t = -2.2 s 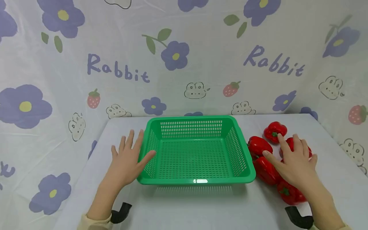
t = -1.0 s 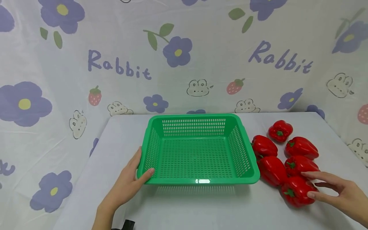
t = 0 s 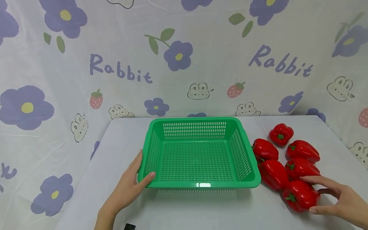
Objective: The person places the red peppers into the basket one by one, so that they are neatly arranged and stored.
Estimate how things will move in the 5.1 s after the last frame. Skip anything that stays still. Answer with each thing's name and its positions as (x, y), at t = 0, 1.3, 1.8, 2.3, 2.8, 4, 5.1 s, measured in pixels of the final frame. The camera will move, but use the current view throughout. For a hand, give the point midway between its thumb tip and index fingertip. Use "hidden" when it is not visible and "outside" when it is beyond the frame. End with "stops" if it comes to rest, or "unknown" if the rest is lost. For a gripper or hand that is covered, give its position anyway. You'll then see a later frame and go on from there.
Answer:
red bell pepper: (300, 195) (300, 196) (304, 190) (283, 162) (251, 153) (197, 151) (174, 127)
right hand: (296, 184) (296, 184) (298, 178) (282, 153) (254, 146) (203, 145) (182, 122)

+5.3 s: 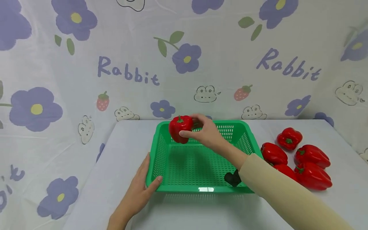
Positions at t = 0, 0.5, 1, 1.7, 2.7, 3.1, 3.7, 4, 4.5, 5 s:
red bell pepper: (181, 129) (178, 137) (175, 142) stops
right hand: (187, 125) (184, 131) (182, 138) (180, 136) (218, 128) (271, 136) (285, 151) (284, 154) (279, 155) (277, 159)

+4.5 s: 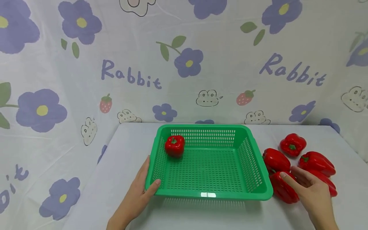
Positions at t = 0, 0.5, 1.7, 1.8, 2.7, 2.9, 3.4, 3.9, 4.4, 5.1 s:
red bell pepper: (284, 187) (284, 187) (285, 187) (285, 187) (286, 184) (288, 183) (292, 180) (292, 179) (293, 178) (296, 177)
right hand: (283, 163) (280, 167) (279, 170) (279, 169) (283, 166) (284, 165) (289, 160) (290, 160) (292, 160) (295, 159)

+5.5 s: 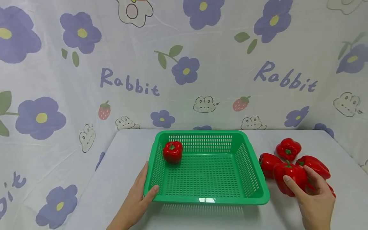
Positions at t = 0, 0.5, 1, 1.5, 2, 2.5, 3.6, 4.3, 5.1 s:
red bell pepper: (290, 178) (288, 173) (265, 164) (233, 159) (218, 155) (209, 155) (195, 144) (194, 148) (191, 152)
right hand: (291, 162) (288, 159) (266, 152) (234, 148) (221, 144) (213, 145) (200, 136) (199, 142) (198, 146)

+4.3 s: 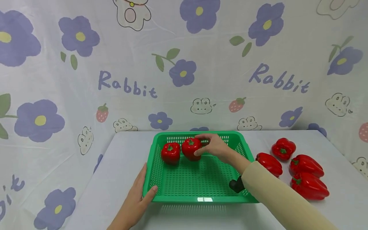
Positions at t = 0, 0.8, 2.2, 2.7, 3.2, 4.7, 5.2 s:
right hand: (197, 142) (196, 147) (200, 138) (203, 135) (211, 135) (270, 148) (273, 151)

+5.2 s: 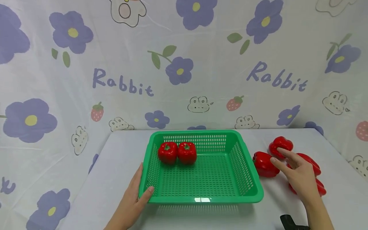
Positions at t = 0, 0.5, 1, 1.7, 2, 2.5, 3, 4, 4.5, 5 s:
red bell pepper: (266, 164) (266, 164) (265, 163) (266, 162) (267, 160) (267, 160) (269, 155) (264, 148) (255, 150) (246, 153)
right hand: (271, 150) (262, 148) (258, 150) (260, 150) (262, 149) (263, 148) (268, 143) (265, 137) (256, 139) (247, 141)

